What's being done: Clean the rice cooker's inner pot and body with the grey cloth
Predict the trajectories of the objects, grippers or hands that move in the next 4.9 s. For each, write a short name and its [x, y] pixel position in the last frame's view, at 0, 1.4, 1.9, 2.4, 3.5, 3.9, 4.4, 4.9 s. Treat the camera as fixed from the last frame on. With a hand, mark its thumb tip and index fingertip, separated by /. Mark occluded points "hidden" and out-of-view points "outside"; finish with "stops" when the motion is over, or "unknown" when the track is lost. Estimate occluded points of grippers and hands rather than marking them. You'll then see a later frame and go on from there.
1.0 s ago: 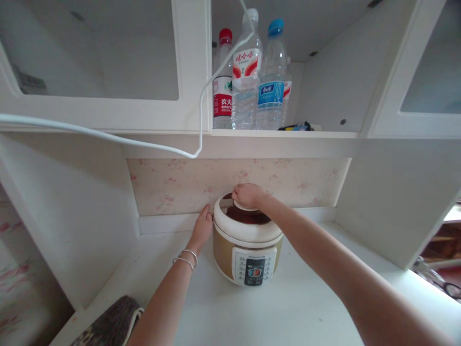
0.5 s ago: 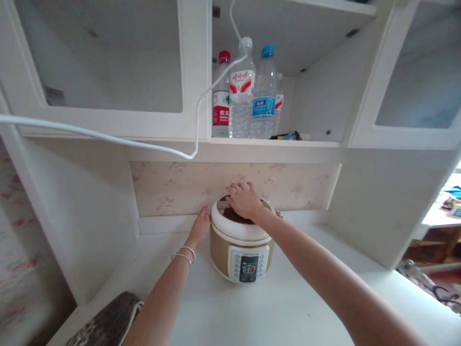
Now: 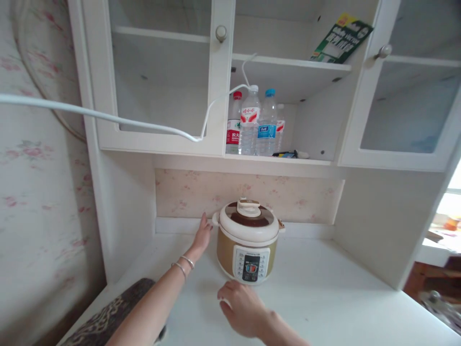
grey patterned cloth: [115, 315] hidden hidden hidden [232, 213] [229, 212] [234, 224] [234, 230]
left hand: [210, 224]/[205, 214] [191, 286]/[195, 281] [199, 286]/[201, 284] [199, 283]/[201, 283] [198, 286]/[200, 286] [197, 284]/[200, 284] [196, 286]/[199, 286] [244, 266]/[246, 241]

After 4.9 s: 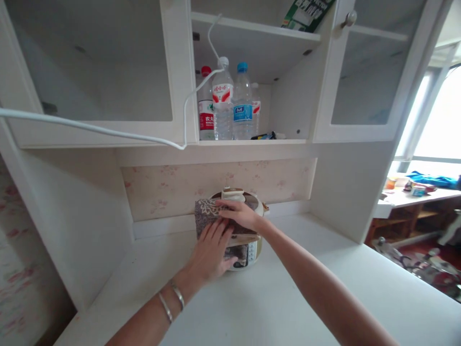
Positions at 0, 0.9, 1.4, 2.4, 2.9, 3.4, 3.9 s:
grey patterned cloth: [220, 221] [222, 187] [234, 187] [244, 207] [271, 248] [325, 281] [324, 279]
left hand: [232, 256]/[232, 231] [228, 181]/[225, 178] [236, 187]/[234, 185] [269, 218]/[274, 212] [285, 255]/[289, 254] [335, 255]/[321, 246] [201, 244]/[200, 242]
right hand: [221, 214]/[216, 203] [272, 268]/[267, 275] [272, 270]/[268, 277] [272, 274]/[268, 279] [273, 289]/[268, 295] [270, 292]/[267, 289] [274, 281]/[270, 282]

